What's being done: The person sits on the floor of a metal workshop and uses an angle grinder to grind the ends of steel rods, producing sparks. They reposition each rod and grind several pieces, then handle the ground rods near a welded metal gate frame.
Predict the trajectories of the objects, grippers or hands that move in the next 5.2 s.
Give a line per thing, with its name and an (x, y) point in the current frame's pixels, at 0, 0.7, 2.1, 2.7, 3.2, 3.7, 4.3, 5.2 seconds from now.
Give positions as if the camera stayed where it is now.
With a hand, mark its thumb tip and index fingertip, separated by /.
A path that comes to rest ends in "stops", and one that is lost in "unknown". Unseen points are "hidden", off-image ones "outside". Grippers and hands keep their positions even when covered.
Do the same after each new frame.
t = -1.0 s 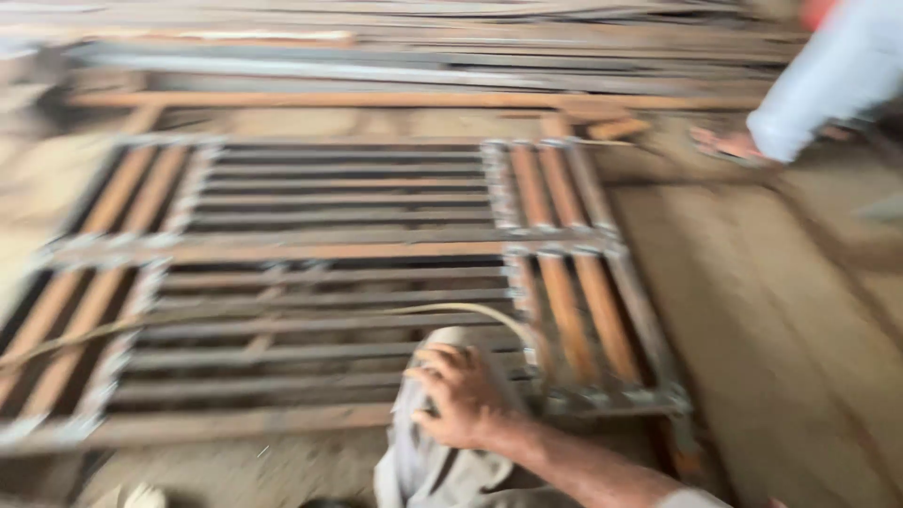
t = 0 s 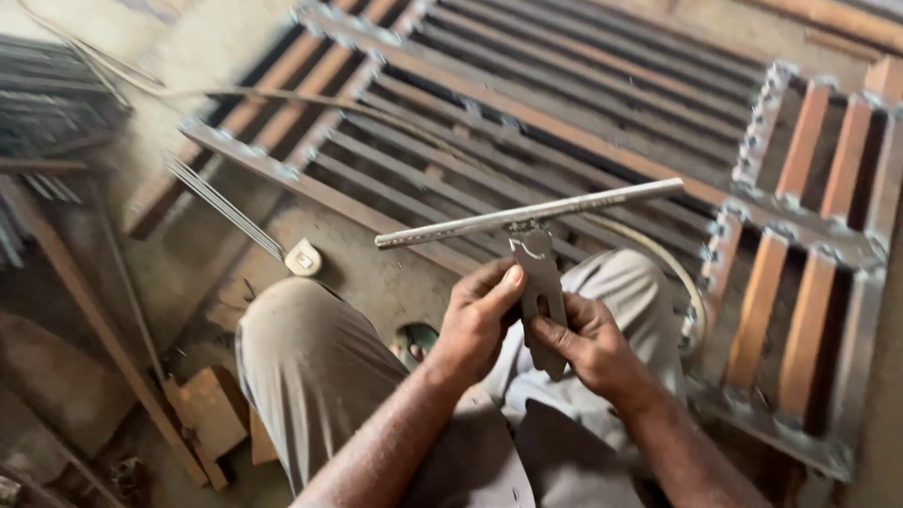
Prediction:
steel latch rod with flat hasp plate: (531, 240) (534, 249) (518, 249) (546, 271) (545, 290) (491, 351) (541, 301) (594, 324)
left hand: (511, 275)/(533, 272) (527, 280)/(547, 261) (530, 283)/(520, 283) (463, 285)/(449, 277) (501, 298)/(484, 288) (574, 258)/(565, 244) (508, 316)/(495, 300) (497, 367)/(489, 346)
right hand: (540, 322)/(529, 324) (544, 329)/(543, 308) (531, 311)/(521, 307) (559, 335)/(556, 347) (556, 354)/(553, 364) (504, 404)/(494, 394) (565, 358)/(562, 350) (616, 394)/(616, 379)

